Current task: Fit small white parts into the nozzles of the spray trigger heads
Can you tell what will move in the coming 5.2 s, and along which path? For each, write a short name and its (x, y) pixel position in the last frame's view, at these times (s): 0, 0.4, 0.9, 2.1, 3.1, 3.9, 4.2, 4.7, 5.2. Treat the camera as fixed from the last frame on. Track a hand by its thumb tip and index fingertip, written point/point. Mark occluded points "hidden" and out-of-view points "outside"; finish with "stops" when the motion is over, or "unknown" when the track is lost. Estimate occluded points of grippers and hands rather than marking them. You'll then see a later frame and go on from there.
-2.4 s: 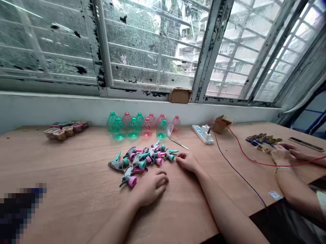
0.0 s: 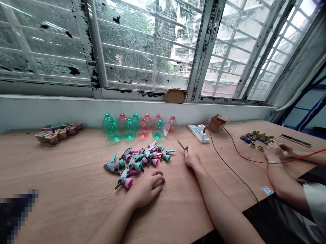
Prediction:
metal tweezers: (182, 146) (172, 153) (177, 146) hidden hidden (175, 162) (173, 175) (166, 172) (169, 176)
teal and grey spray trigger head: (166, 155) (166, 156) (177, 154) (163, 171) (161, 182) (159, 176) stops
small white gasket: hidden hidden hidden (163, 171) (162, 184) (161, 177) stops
left hand: (162, 187)/(166, 184) (162, 187)/(166, 184) (161, 187)/(165, 183) (155, 175)/(157, 166) (161, 192)/(164, 186) (159, 182)/(161, 179) (161, 182)/(162, 182) (159, 182)/(158, 184) (160, 182)/(160, 186)
right hand: (186, 151)/(185, 150) (168, 158)/(171, 153) (174, 153)/(176, 151) (162, 178)/(159, 170) (155, 145)/(154, 149) (176, 163)/(172, 166) (176, 176)/(175, 178) (173, 174)/(172, 176) (177, 180)/(176, 183)

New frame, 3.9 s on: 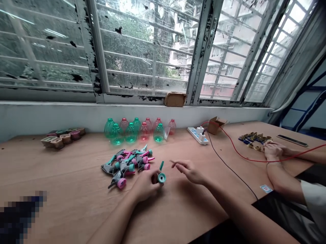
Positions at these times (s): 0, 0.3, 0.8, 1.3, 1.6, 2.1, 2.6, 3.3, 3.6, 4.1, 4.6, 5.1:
metal tweezers: (176, 163) (173, 176) (167, 173) (169, 176) (170, 178) (172, 178) (172, 178) (172, 178) (172, 179) (170, 180) (184, 159) (182, 156)
small white gasket: (162, 178) (162, 178) (161, 178) (163, 178) (164, 179) (164, 181) (163, 180) (163, 179) (163, 181) (164, 181) (179, 158) (177, 158)
left hand: (160, 183)/(162, 180) (162, 183)/(164, 183) (161, 183)/(160, 185) (161, 183)/(161, 186) (161, 184)/(162, 186) (162, 185)/(164, 186) (161, 185)/(163, 186) (162, 184)/(162, 187) (162, 185)/(165, 186) (163, 186)/(165, 187) (161, 186)/(161, 188) (160, 186)/(162, 187)
right hand: (176, 164)/(173, 167) (176, 176)/(176, 179) (174, 175)/(172, 177) (177, 180)/(177, 184) (180, 179)/(178, 182) (176, 177)/(179, 179) (175, 179)/(173, 181) (175, 178)/(176, 184) (175, 179)/(174, 185) (171, 182)/(168, 185) (184, 160)/(185, 165) (184, 155)/(186, 159)

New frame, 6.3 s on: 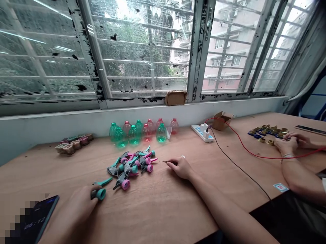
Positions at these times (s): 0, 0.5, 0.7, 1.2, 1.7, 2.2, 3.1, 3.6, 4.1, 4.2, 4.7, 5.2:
metal tweezers: (166, 161) (168, 158) (168, 158) (170, 154) (173, 160) (171, 174) (172, 179) (172, 181) (173, 178) (173, 179) (172, 178) (172, 177)
teal and grey spray trigger head: (99, 192) (92, 192) stops
pink and grey spray trigger head: (122, 182) (123, 182) (123, 182) (160, 182) (162, 175) (163, 177) (164, 179) (164, 179) (164, 177) (164, 178) (163, 177) (163, 175)
small white gasket: hidden hidden hidden (162, 184) (164, 176) (166, 178) (166, 180) (166, 180) (166, 178) (167, 178) (164, 178) (164, 176)
left hand: (93, 198)/(102, 190) (122, 184)/(128, 181) (124, 185)/(126, 186) (160, 188)/(159, 189) (164, 180)/(165, 179) (164, 182)/(166, 178) (164, 184)/(166, 185) (165, 184)/(165, 186) (167, 182)/(166, 183) stops
right hand: (167, 163)/(166, 165) (171, 160)/(169, 163) (171, 160)/(169, 163) (173, 157)/(170, 157) (173, 162)/(170, 161) (173, 173)/(176, 177) (174, 179)/(181, 186) (174, 182)/(181, 191) (176, 180)/(178, 186) (176, 180)/(180, 186) (173, 179)/(174, 187) (173, 177)/(176, 186)

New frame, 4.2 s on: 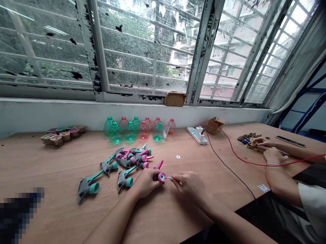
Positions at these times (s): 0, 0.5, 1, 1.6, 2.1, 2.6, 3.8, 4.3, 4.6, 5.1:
metal tweezers: (170, 178) (168, 177) (168, 175) (166, 176) (183, 154) stops
small white gasket: (162, 177) (161, 176) (160, 174) (161, 176) (179, 155) stops
right hand: (172, 179)/(175, 185) (170, 178)/(170, 186) (169, 176)/(171, 185) (167, 177)/(164, 182) (185, 156)/(184, 159) (183, 157)/(183, 159) (184, 153)/(185, 155) stops

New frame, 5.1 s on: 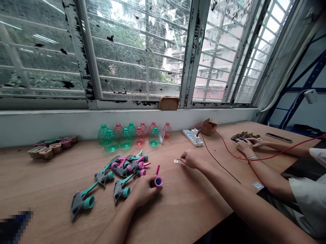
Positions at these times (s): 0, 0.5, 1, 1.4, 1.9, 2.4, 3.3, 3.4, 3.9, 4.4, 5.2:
metal tweezers: (180, 159) (161, 166) (161, 167) (161, 165) (163, 164) (164, 163) (165, 174) (165, 174) (165, 176) (167, 178) (167, 180)
pink and grey spray trigger head: (157, 181) (142, 182) (84, 193) hidden hidden hidden (85, 192) stops
teal and grey spray trigger head: (103, 177) (103, 177) (103, 177) (106, 177) (105, 178) (130, 161) (156, 178) (156, 178) (156, 178) (158, 179) (158, 180)
small white gasket: hidden hidden hidden hidden hidden (133, 161) (158, 178) (159, 177) (159, 178) (161, 179) (160, 180)
left hand: (160, 187)/(158, 189) (140, 186)/(143, 185) (78, 198)/(83, 194) (108, 178)/(107, 176) (107, 183)/(107, 181) (135, 167)/(134, 165) (158, 181)/(159, 182) (158, 180)/(160, 181) (158, 182)/(161, 182) (159, 184)/(163, 183) (158, 185)/(160, 186)
right hand: (182, 159)/(182, 161) (162, 167)/(160, 167) (163, 168)/(161, 169) (164, 167)/(162, 169) (164, 166)/(163, 169) (166, 165)/(164, 166) (165, 174)/(166, 178) (164, 173)/(168, 177) (164, 176)/(171, 177) (167, 177)/(173, 179) (168, 180)/(173, 186)

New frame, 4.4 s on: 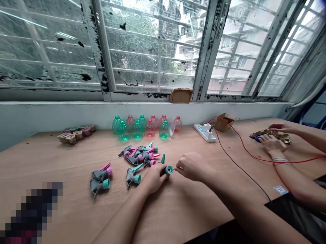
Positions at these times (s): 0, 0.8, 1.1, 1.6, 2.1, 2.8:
metal tweezers: (175, 169) (176, 170) (176, 170) (174, 169) (175, 170) (190, 153)
small white gasket: (170, 169) (169, 171) (168, 169) (169, 169) (170, 170) (187, 153)
right hand: (176, 168)/(182, 170) (177, 171)/(181, 177) (178, 170)/(180, 177) (176, 169)/(177, 179) (176, 171)/(174, 176) (192, 153)/(192, 154)

